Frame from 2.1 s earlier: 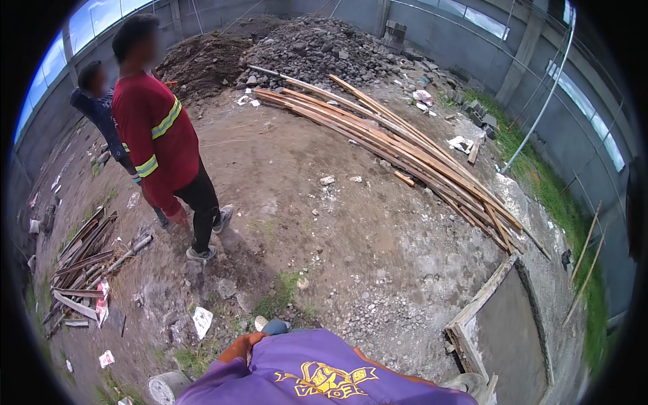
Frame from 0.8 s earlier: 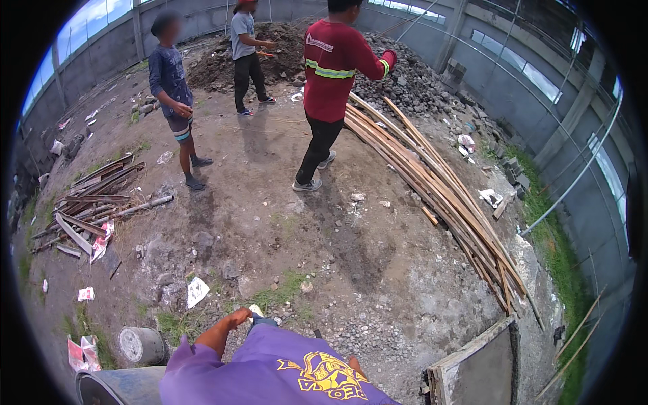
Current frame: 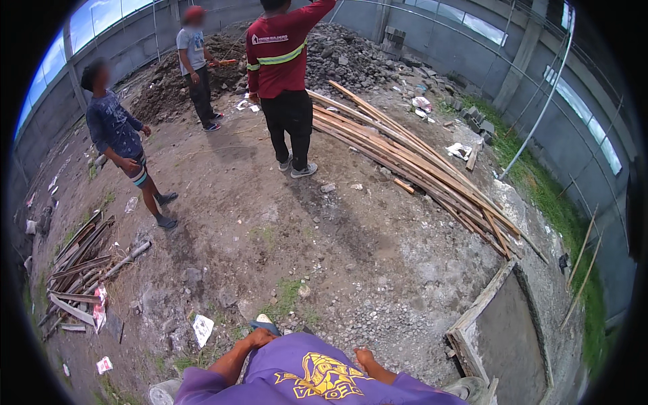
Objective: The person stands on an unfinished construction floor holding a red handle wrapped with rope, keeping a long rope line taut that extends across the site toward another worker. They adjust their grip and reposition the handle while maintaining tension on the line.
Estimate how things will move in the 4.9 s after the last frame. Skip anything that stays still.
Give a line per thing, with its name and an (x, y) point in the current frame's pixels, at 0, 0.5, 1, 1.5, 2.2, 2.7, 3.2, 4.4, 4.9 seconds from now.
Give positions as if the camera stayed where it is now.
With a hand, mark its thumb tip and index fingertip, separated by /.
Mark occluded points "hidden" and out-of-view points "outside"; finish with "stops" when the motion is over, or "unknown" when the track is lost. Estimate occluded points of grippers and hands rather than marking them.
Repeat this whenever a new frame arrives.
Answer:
left hand: (278, 339)/(275, 341) (259, 293)/(257, 294) (218, 283)/(221, 287) (211, 245)/(210, 252) (182, 201)/(187, 204) (175, 130)/(176, 133) (187, 128)/(188, 133) (225, 72)/(225, 74) (224, 63)/(233, 62)
right hand: (352, 347)/(354, 352) (327, 320)/(330, 324) (286, 261)/(292, 266) (252, 143)/(270, 137) (209, 60)/(216, 57) (216, 55)/(223, 50) (203, 59)/(204, 61) (270, 85)/(273, 85) (242, 52)/(240, 55)

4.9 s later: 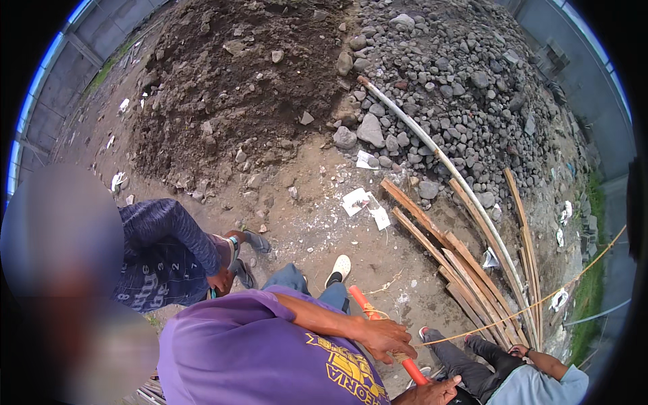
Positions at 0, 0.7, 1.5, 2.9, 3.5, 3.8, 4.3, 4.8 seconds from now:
red pipe handle wrapped with rope: (386, 333) (311, 341) (292, 323) hidden hidden hidden hidden hidden
left hand: (378, 367)/(411, 355) (311, 357)/(330, 354) (272, 355)/(287, 354) (164, 301)/(166, 297) (163, 295)/(166, 294) (156, 256)/(159, 255) (159, 258)/(164, 256) (165, 284)/(168, 284)
right hand: (455, 373)/(443, 378) (312, 361)/(336, 360) (276, 365)/(295, 373) unknown

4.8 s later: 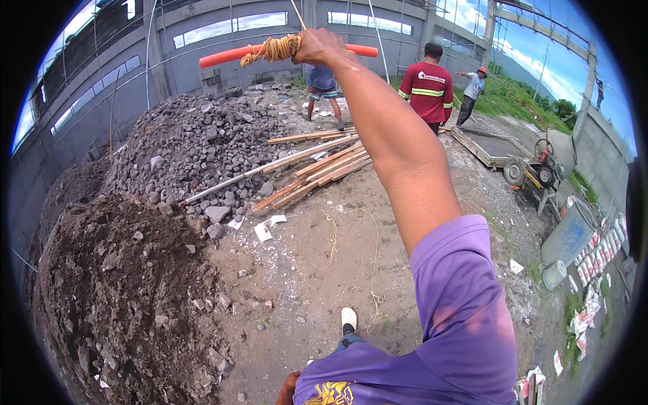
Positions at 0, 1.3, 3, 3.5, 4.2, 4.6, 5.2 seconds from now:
red pipe handle wrapped with rope: (287, 48) (289, 64) (313, 91) (305, 99) (291, 117) (290, 123) (283, 125)
left hand: (309, 372)/(310, 372) (311, 364)/(309, 369) (288, 360)/(282, 358) (283, 340)/(283, 341) (278, 307)/(279, 309) (276, 331)/(279, 330) (275, 321)/(274, 323)
right hand: (297, 60)/(302, 47) (303, 78)/(306, 68) (325, 95)/(325, 87) (313, 102)/(317, 93) (302, 119)/(302, 110) (303, 129)/(305, 119) (297, 132)/(299, 120)

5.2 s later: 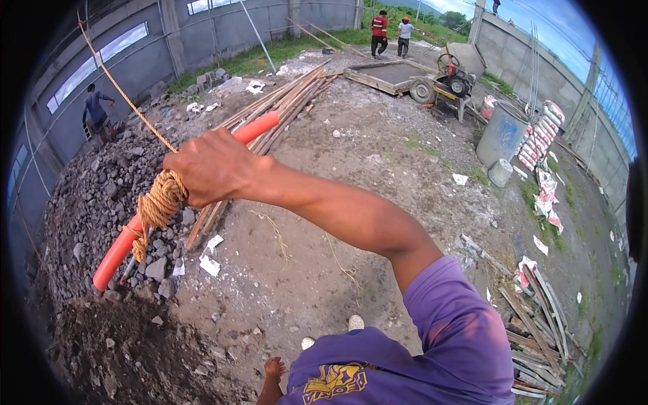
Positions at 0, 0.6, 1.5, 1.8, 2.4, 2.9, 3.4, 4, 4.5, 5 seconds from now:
red pipe handle wrapped with rope: (170, 189) (170, 197) (175, 198) (180, 198) (181, 196) (198, 189) (190, 190) (193, 212) (229, 223) (219, 236)
left hand: (280, 357)/(280, 357) (282, 359)/(282, 360) (289, 360)/(288, 357) (289, 359)/(289, 357) (295, 353)/(294, 351) (357, 326)/(354, 326) (349, 331)/(345, 332) (353, 331)/(350, 329) (355, 318)/(343, 305) (219, 266)/(191, 272)
right hand: (192, 188)/(187, 170) (191, 193)/(185, 177) (196, 191)/(192, 179) (202, 190)/(199, 178) (203, 189)/(199, 176) (219, 183)/(218, 173) (213, 183)/(207, 170) (216, 199)/(211, 187) (249, 204)/(246, 198) (222, 224)/(225, 220)

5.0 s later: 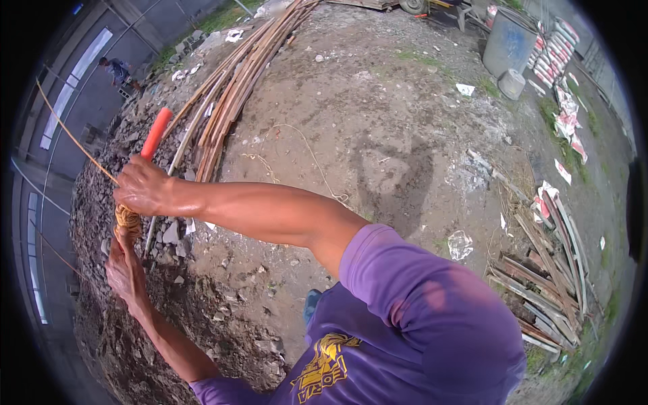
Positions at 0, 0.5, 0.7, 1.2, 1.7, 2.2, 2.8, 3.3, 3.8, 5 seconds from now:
red pipe handle wrapped with rope: (129, 208) (110, 308) (150, 369) outside outside outside hidden hidden hidden hidden
left hand: (119, 231)/(123, 238) (108, 325)/(100, 312) (157, 395)/(144, 373) outside outside outside unknown
right hand: (129, 198)/(132, 194) (116, 305)/(114, 291) (149, 361)/(150, 355) outside outside outside unknown

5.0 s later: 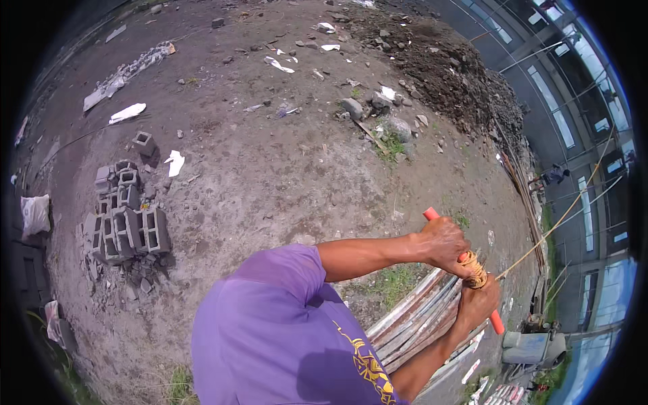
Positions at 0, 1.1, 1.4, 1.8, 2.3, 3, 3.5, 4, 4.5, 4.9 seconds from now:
red pipe handle wrapped with rope: (473, 271) outside outside hidden hidden hidden hidden hidden hidden hidden
left hand: (465, 275)/(449, 251) outside/(145, 383) outside/(104, 380) unknown
right hand: (472, 277)/(482, 282) outside outside unknown

